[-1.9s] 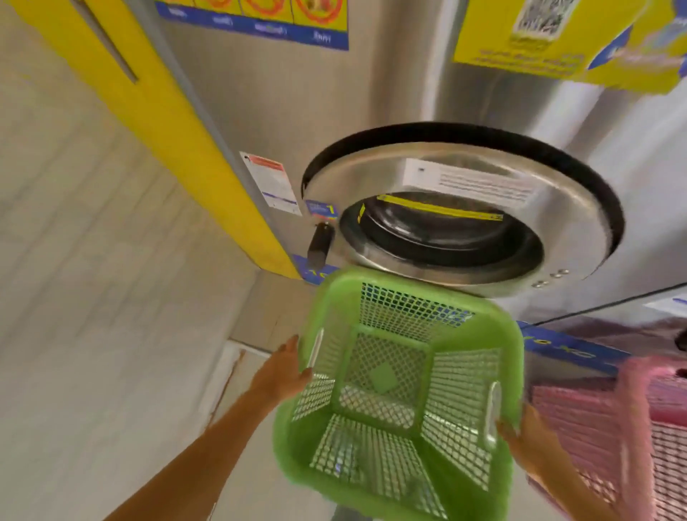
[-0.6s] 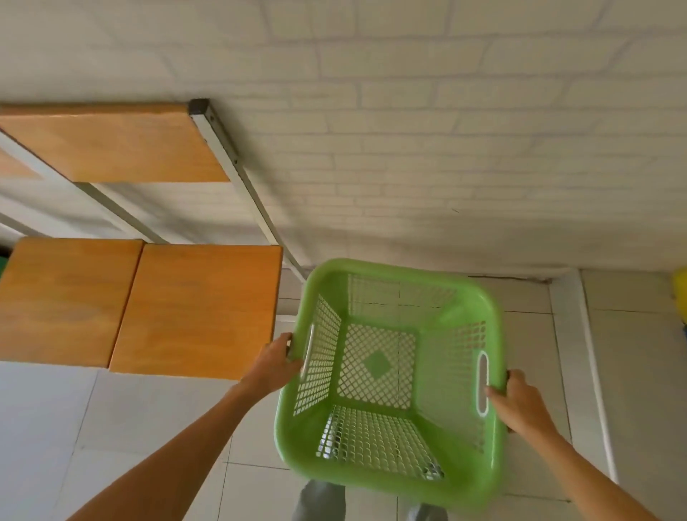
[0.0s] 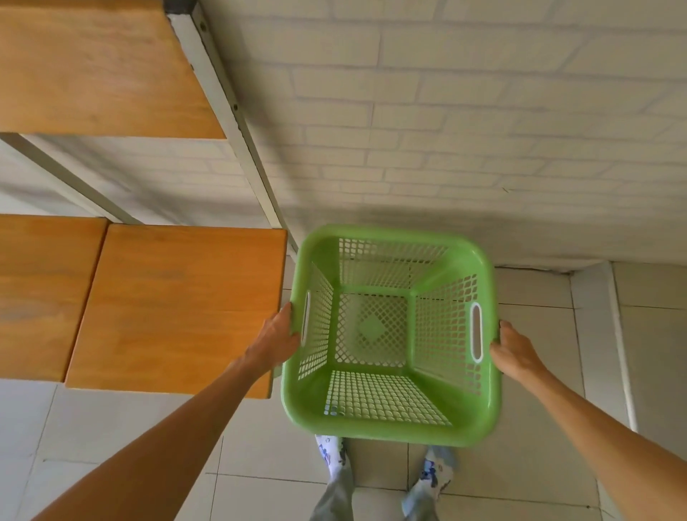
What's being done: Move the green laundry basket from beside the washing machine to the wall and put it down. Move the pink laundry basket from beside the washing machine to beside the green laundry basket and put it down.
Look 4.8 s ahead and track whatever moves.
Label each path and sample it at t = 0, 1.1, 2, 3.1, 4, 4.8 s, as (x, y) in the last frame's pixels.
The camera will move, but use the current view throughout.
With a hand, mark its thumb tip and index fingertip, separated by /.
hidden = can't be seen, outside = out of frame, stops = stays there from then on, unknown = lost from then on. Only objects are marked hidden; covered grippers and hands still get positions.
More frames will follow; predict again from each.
green laundry basket: (389, 335) (377, 303) stops
left hand: (295, 333)/(297, 315) (388, 388)/(357, 315) unknown
right hand: (493, 340)/(491, 332) (644, 454)/(639, 424) unknown

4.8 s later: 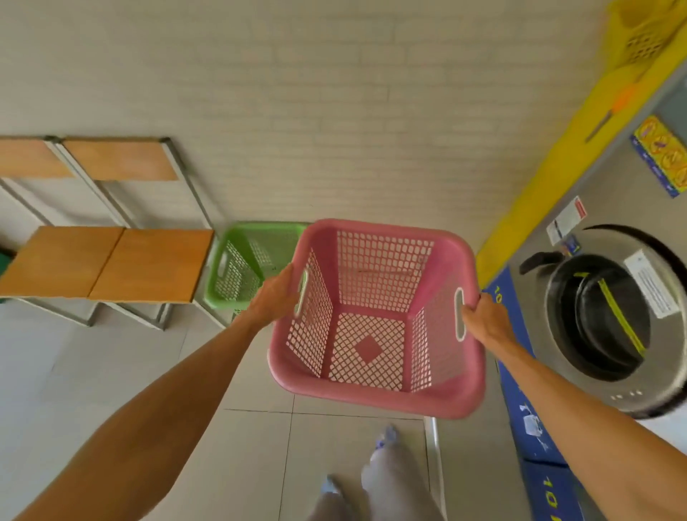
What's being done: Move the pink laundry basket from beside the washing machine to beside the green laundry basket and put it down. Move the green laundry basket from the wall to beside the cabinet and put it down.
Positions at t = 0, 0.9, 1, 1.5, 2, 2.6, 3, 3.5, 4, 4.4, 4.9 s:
green laundry basket: (249, 265) (249, 265) (249, 265) (249, 265) (249, 265) (265, 264) (245, 253) (155, 268) outside outside outside
pink laundry basket: (378, 319) (382, 272) (381, 271) (383, 274) (390, 270) stops
left hand: (293, 288)/(294, 268) (336, 260)/(332, 245) (336, 260)/(333, 246) (336, 266)/(335, 250) (263, 257)/(257, 246) (217, 262)/(214, 250) (189, 253)/(189, 237) (44, 277)/(29, 268) outside outside outside
right hand: (466, 302)/(475, 308) (430, 262)/(427, 260) (430, 260)/(426, 262) (427, 260)/(427, 260) (341, 247)/(344, 245) (305, 260)/(314, 257) (292, 237)/(300, 234) (199, 202)/(213, 199) outside outside outside

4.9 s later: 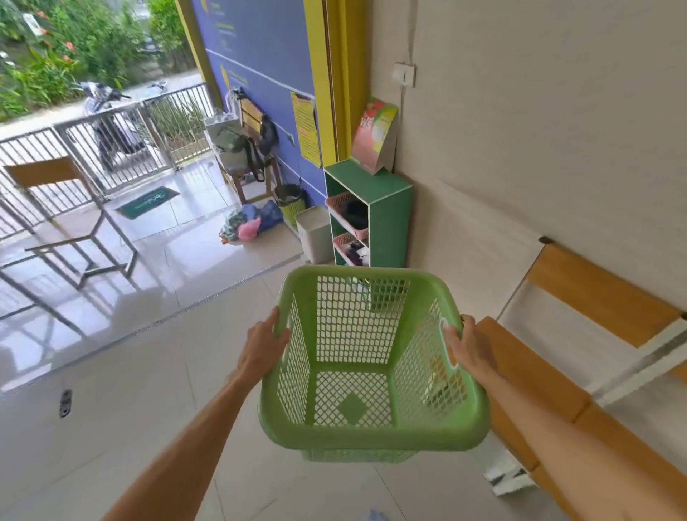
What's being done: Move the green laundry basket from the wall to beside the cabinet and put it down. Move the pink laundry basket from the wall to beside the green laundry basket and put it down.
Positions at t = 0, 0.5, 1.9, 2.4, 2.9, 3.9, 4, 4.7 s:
green laundry basket: (369, 365) (358, 274) (422, 293) (421, 292) (419, 293) (412, 299) stops
left hand: (287, 329)/(282, 307) (312, 237)/(312, 224) (390, 267)/(401, 257) (387, 266)/(400, 255) (387, 267)/(399, 256) (425, 231)/(441, 223) (432, 245)/(451, 237) outside
right hand: (450, 324)/(457, 325) (422, 263)/(426, 275) (450, 321)/(454, 320) (450, 318)/(454, 317) (448, 317)/(454, 315) (475, 303)/(484, 335) (482, 332)/(495, 367) outside

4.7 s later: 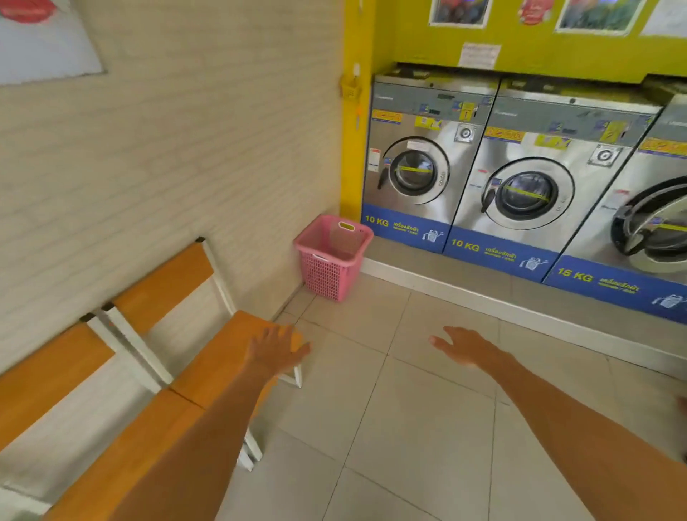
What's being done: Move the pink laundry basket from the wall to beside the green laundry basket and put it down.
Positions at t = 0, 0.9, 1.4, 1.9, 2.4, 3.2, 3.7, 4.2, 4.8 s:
pink laundry basket: (333, 255) (333, 255) (333, 255) (333, 255) (333, 255) (340, 233) (346, 221) (381, 270) (299, 422)
left hand: (310, 343)/(291, 323) (365, 228)/(352, 224) (361, 208)/(345, 205) (348, 210)/(331, 214) (341, 232)/(328, 231) (331, 231)/(328, 229) (380, 219)/(370, 224) (441, 274)/(445, 287) (390, 470)/outside
right hand: (432, 337)/(447, 327) (413, 224)/(421, 223) (397, 195)/(399, 195) (370, 194)/(369, 197) (358, 214)/(358, 212) (348, 207)/(347, 206) (334, 182)/(317, 175) (349, 219)/(328, 215) (239, 348)/(199, 354)

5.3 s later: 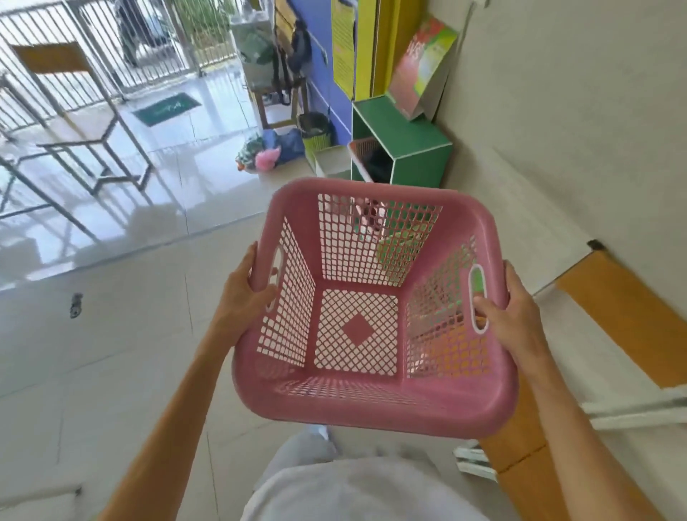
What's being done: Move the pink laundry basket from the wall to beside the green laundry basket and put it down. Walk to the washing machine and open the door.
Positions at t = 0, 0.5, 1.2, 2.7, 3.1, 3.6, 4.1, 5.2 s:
pink laundry basket: (374, 309) (439, 239) (445, 242) (421, 301) (421, 301) (421, 301) hidden hidden
left hand: (276, 286)/(258, 240) (384, 162)/(398, 129) (425, 157)/(437, 136) (432, 200)/(438, 195) (507, 204)/(529, 200) (640, 421)/outside outside unknown
right hand: (475, 295)/(494, 257) (524, 239)/(551, 224) (505, 220)/(534, 216) (480, 239)/(488, 256) (515, 287)/(528, 314) outside outside unknown

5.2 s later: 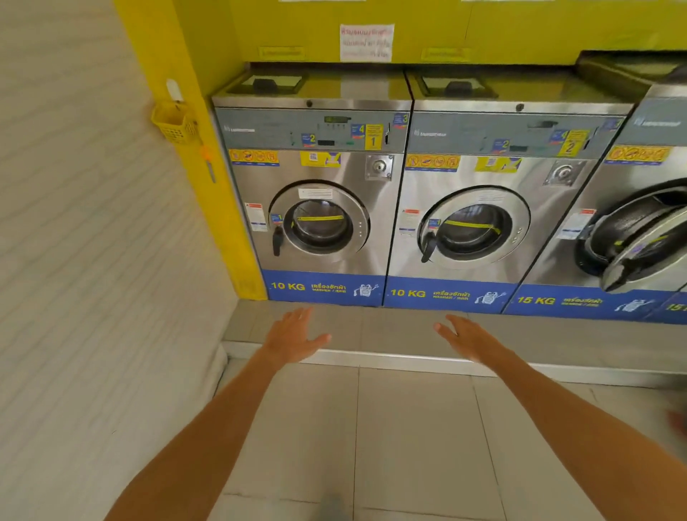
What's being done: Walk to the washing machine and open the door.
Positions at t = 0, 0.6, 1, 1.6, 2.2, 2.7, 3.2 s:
round steel washing machine door: (473, 227) (473, 227) (473, 227) (479, 227) (475, 228) (478, 233) (489, 251)
left hand: (330, 335)/(311, 309) (366, 229)/(357, 216) (395, 209)/(389, 198) (418, 216)/(410, 200) (413, 216)/(428, 201) (407, 221)/(425, 201) (427, 226)/(430, 202)
right hand: (437, 326)/(449, 317) (431, 237)/(440, 240) (438, 223)/(447, 223) (431, 233)/(435, 233) (431, 237)/(435, 237) (434, 252)/(439, 251) (478, 289)/(477, 281)

